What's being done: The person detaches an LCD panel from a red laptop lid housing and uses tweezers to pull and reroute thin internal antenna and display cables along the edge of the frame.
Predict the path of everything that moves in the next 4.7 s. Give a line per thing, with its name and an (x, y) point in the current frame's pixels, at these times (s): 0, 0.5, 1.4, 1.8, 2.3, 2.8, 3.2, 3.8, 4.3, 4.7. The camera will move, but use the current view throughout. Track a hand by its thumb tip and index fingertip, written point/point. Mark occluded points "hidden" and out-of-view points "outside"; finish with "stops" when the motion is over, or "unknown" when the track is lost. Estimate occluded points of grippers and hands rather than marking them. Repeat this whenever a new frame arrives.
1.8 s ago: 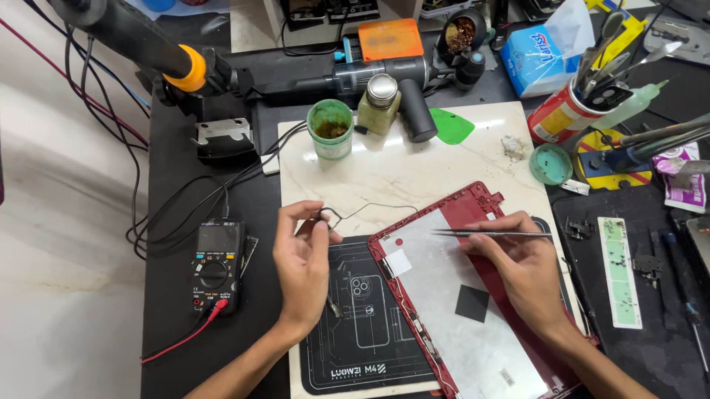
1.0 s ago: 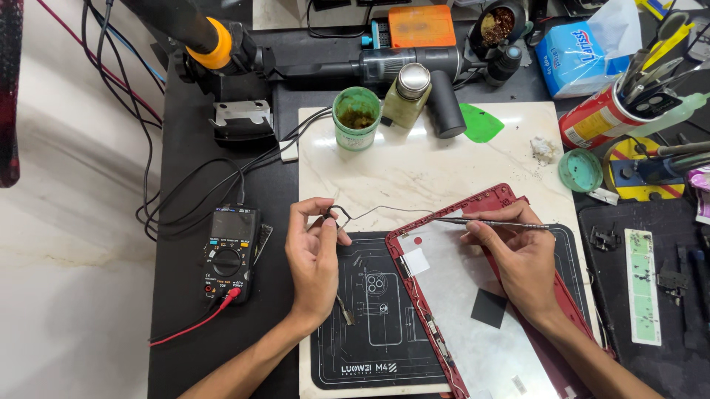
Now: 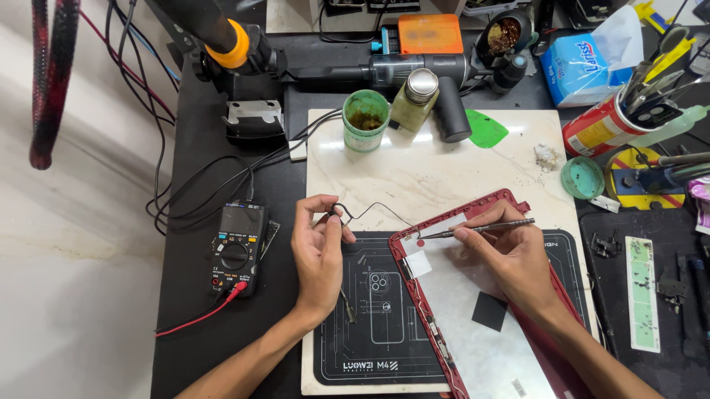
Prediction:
metal tweezers: (477, 228) (476, 227) (473, 229) (503, 218) (516, 218) (519, 222) (487, 266) (584, 280) (578, 285) (579, 286)
coiled black wire and display cable bundle: (342, 211) (339, 211) (338, 210) (340, 211) (343, 210) (339, 210) (325, 209) (329, 215) stops
left hand: (337, 217)/(336, 201) (336, 217)/(335, 201) (335, 218)/(334, 201) (336, 217)/(335, 201) (335, 217)/(334, 201) (335, 217)/(334, 201) (328, 216)/(320, 190) (413, 330)/(409, 288) (408, 324)/(399, 279) (404, 312)/(389, 274)
right hand: (463, 233)/(467, 227) (463, 232)/(465, 228) (467, 234)/(469, 228) (496, 222)/(500, 219) (509, 219)/(517, 219) (515, 227)/(520, 223) (480, 272)/(482, 261) (570, 284)/(571, 280) (568, 291)/(566, 284) (569, 292)/(569, 285)

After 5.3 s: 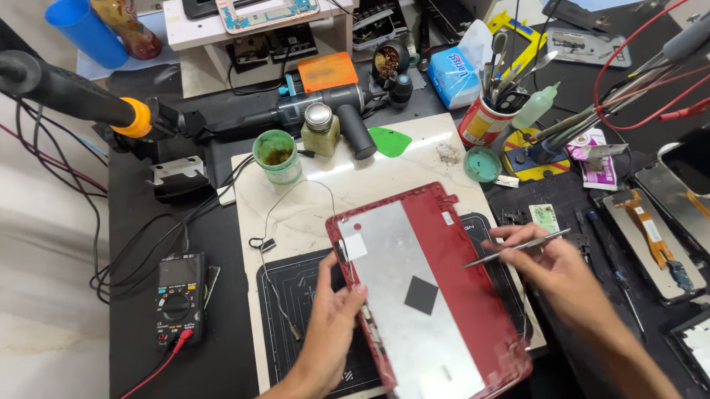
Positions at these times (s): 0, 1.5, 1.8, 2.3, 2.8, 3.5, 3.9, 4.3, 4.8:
red laptop lid housing: (430, 292) (390, 315) (378, 309) (403, 281) (425, 277) (417, 273) (413, 266) (412, 257) (413, 247)
metal tweezers: (517, 248) (275, 217) (415, 159) (547, 240) (544, 257) (526, 281) (517, 299) (506, 281) (394, 242)
coiled black wire and display cable bundle: (263, 244) (256, 209) (375, 166) (515, 237) (498, 241) (482, 239) stops
left hand: (364, 284)/(350, 252) (317, 280)/(327, 261) (330, 250)/(339, 243) (419, 208)/(421, 209) (438, 206)/(445, 190) (315, 294)/(320, 258) (323, 259)/(331, 227) (322, 231)/(329, 209) (311, 296)/(318, 280)
right hand: (507, 250)/(506, 249) (284, 207)/(271, 203) (406, 172)/(393, 158) (532, 247)/(518, 230) (526, 265)/(511, 236) (511, 281)/(516, 265) (502, 297)/(510, 281) (488, 298)/(493, 279) (390, 257)/(389, 240)

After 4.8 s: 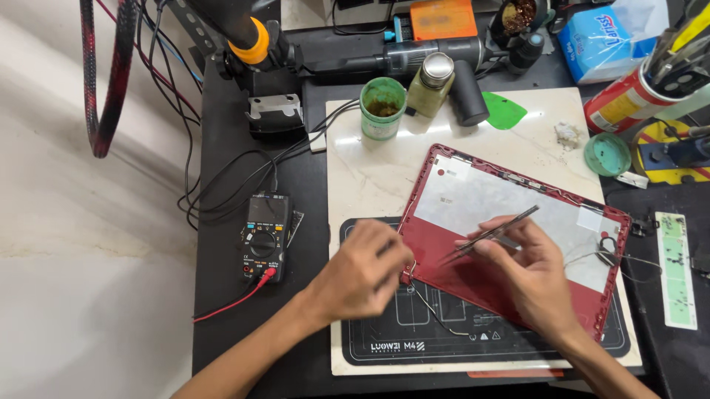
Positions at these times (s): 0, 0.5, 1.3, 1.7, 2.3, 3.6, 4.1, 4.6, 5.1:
metal tweezers: (491, 233) (474, 253) (472, 257) (475, 254) (466, 255) (445, 253) (444, 259) (445, 263) (442, 267)
thin white antenna cable: (430, 309) (421, 303) (415, 260) (470, 259) (402, 251) (393, 228) (364, 218) (357, 225) (358, 225)
left hand: (397, 272)/(408, 258) (404, 299)/(407, 288) (401, 276)/(406, 262) (397, 261)/(410, 247) (396, 260)/(404, 245) (384, 258)/(378, 247) (387, 255)/(383, 249) (385, 260)/(383, 254) (385, 260)/(383, 255)
right hand: (485, 248)/(485, 229) (468, 262)/(471, 251) (464, 268)/(467, 257) (469, 261)/(473, 254) (464, 259)/(464, 253) (438, 265)/(440, 252) (438, 266)/(440, 260) (437, 271)/(440, 264) (436, 273)/(439, 268)

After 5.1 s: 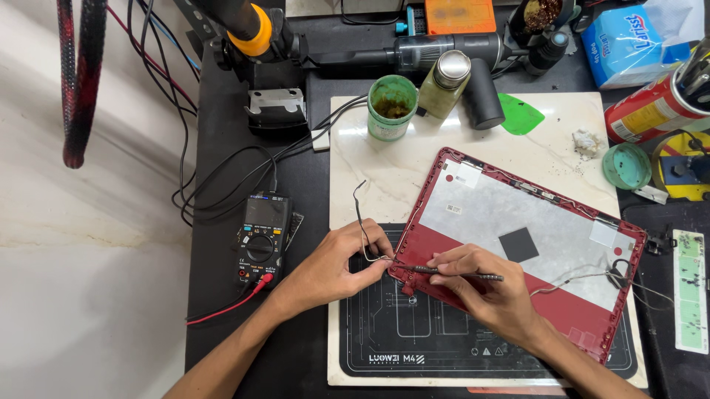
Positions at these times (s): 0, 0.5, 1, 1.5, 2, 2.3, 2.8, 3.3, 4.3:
metal tweezers: (448, 273) (456, 251) (448, 250) (448, 248) (455, 249) (449, 252) (456, 255) (457, 252) (505, 225)
thin white antenna cable: (363, 227) (359, 226) (359, 225) (355, 226) (350, 246) (346, 245) (388, 255) (382, 230) (393, 222)
left hand: (389, 264)/(387, 259) (387, 260)/(387, 253) (388, 258)/(391, 250) (385, 260)/(395, 245) (390, 265)/(389, 256) (388, 264)/(388, 257) (382, 261)/(396, 254) (392, 267)/(395, 251) (384, 240)/(396, 233)
right hand: (441, 279)/(445, 275) (450, 261)/(451, 248) (440, 262)/(442, 248) (441, 254)/(442, 246) (451, 258)/(451, 244) (443, 264)/(443, 249) (450, 264)/(450, 253) (454, 259)/(454, 249) (494, 235)/(500, 225)

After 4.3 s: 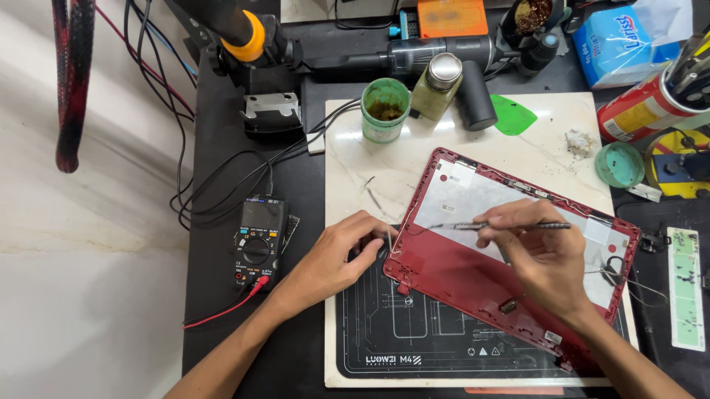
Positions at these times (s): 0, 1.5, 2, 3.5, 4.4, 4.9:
metal tweezers: (499, 226) (448, 261) (441, 274) (453, 266) (446, 257) (451, 256)
thin white antenna cable: (388, 225) (411, 318) (397, 317) (408, 306) stops
left hand: (379, 243)/(391, 236) (379, 245)/(392, 236) (378, 245)/(391, 236) (393, 249)/(397, 233) (389, 246)/(396, 235) (392, 243)/(398, 229)
right hand: (488, 236)/(494, 226) (444, 270)/(440, 261) (436, 281)/(433, 273) (443, 273)/(446, 260) (461, 268)/(458, 259) (458, 265)/(466, 260)

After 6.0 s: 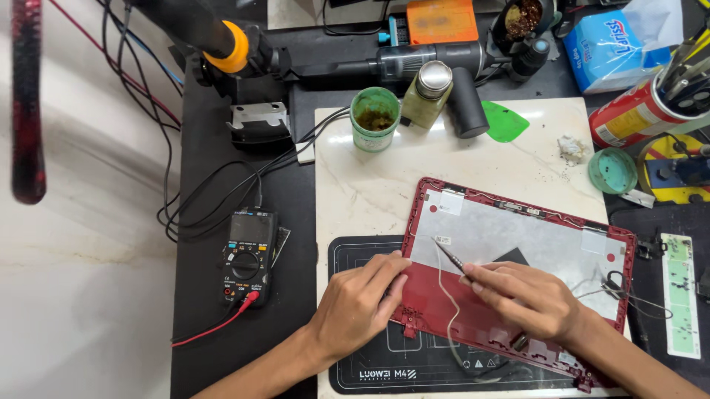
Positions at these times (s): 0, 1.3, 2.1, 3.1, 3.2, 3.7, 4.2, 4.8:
metal tweezers: (472, 277) (449, 295) (456, 289) (458, 282) (456, 283) (497, 269) (457, 280) (457, 271)
thin white antenna cable: (450, 321) (427, 331) (456, 315) (461, 304) (462, 305) (427, 313) (414, 316) (440, 317)
left hand: (402, 280)/(404, 261) (399, 282)/(399, 255) (398, 283)/(397, 254) (403, 266)/(403, 245) (409, 257)/(408, 240) (405, 241)/(403, 234) stops
right hand: (478, 291)/(484, 284) (456, 313)/(459, 298) (472, 307)/(480, 302) (481, 305)/(479, 296) (478, 309)/(479, 299) (479, 277)/(496, 265) (464, 291)/(465, 279) (471, 286)/(473, 277)

